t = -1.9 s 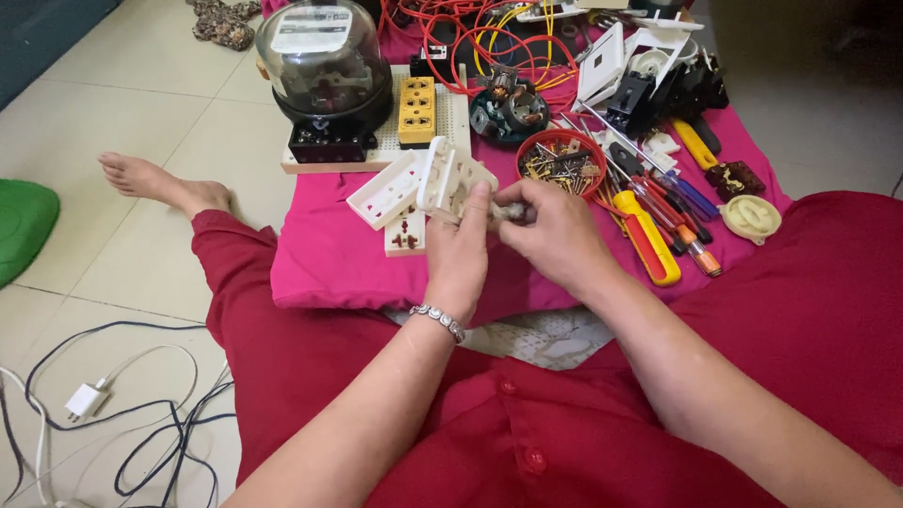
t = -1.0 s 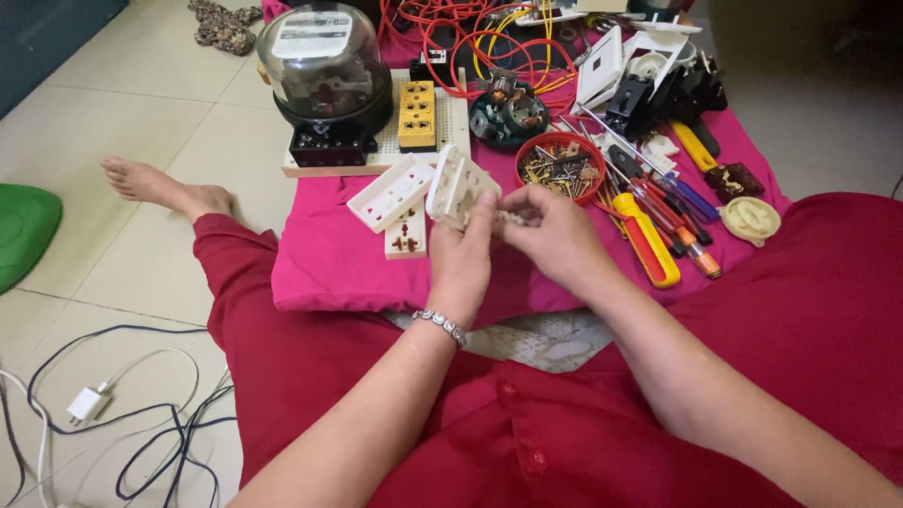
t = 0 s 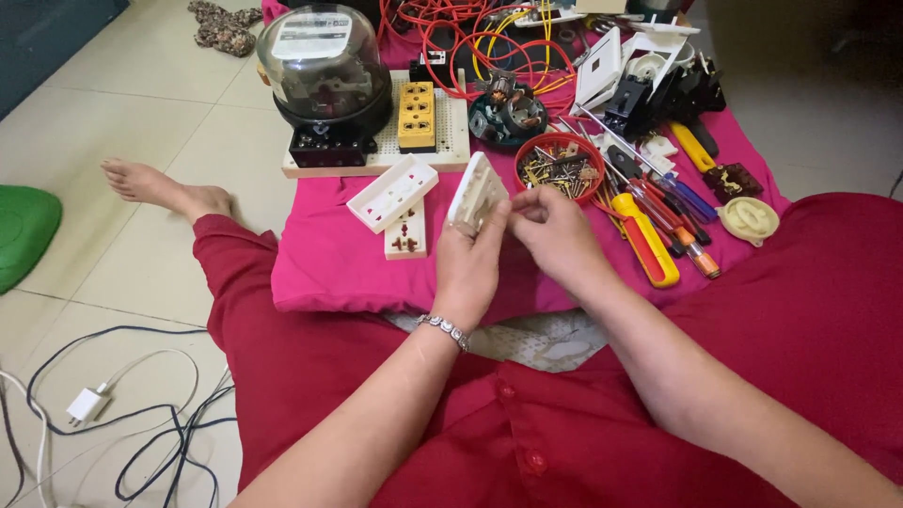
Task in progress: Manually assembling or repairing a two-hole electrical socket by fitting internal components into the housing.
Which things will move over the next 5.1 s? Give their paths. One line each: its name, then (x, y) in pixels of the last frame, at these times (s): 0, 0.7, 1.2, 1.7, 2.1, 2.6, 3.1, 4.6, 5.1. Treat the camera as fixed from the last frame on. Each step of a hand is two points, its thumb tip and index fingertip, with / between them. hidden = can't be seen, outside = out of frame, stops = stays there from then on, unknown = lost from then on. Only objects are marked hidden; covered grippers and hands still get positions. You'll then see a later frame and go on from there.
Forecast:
white socket housing plate: (477, 195) (485, 192) (461, 189) (469, 190) (483, 188) (459, 192) (469, 189) (444, 195) (468, 180)
left hand: (509, 193)/(512, 223) (515, 202)/(498, 202) (496, 186)/(499, 240) (503, 191)/(510, 220) (509, 190)/(508, 216) (491, 202)/(496, 214) (502, 196)/(511, 213) (468, 180)/(469, 183) (499, 194)/(506, 207)
right hand: (503, 218)/(508, 204) (513, 209)/(504, 210) (490, 228)/(490, 210) (499, 221)/(502, 209) (506, 213)/(510, 226) (494, 224)/(491, 211) (503, 223)/(500, 215) (489, 229)/(488, 215) (500, 210)/(501, 218)

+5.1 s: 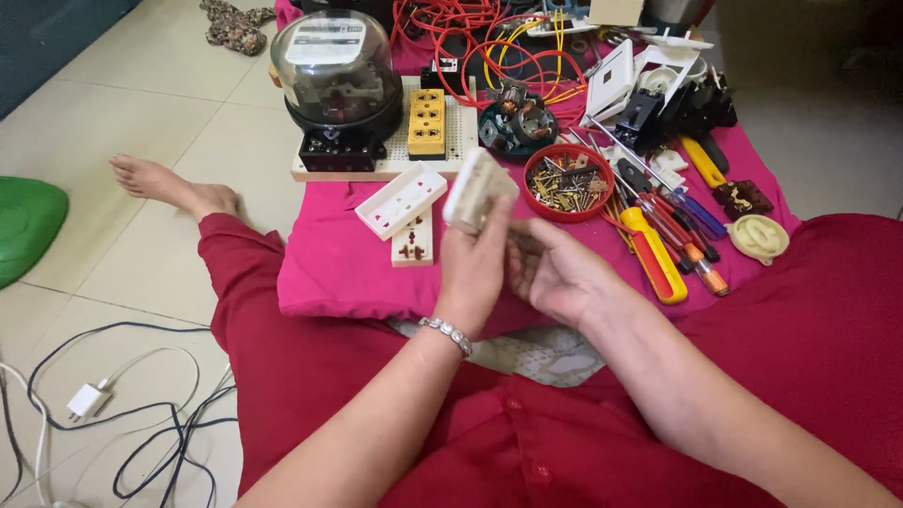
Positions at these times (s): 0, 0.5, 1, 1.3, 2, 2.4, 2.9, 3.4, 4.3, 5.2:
white socket housing plate: (480, 193) (464, 191) (446, 204) (444, 205) (451, 210) (465, 214) (463, 216) (478, 216) (471, 218) (458, 214)
small clear-handled screwdriver: (525, 241) (521, 230) (512, 217) (497, 240) hidden hidden hidden hidden hidden hidden
left hand: (510, 209)/(517, 221) (494, 194)/(492, 189) (467, 192)/(472, 213) (462, 192)/(476, 221) (470, 189)/(473, 213) (483, 197)/(482, 211) (469, 198)/(499, 224) (396, 191)/(504, 193) (418, 200)/(507, 204) (386, 188)/(472, 192)
right hand: (510, 223)/(510, 230) (506, 229)/(505, 221) (514, 213)/(516, 211) (494, 236)/(495, 230) (497, 229)/(499, 228) (509, 226)/(513, 228) (484, 231)/(487, 221) (514, 218)/(518, 209) (476, 241)/(479, 229) (493, 239)/(489, 227)

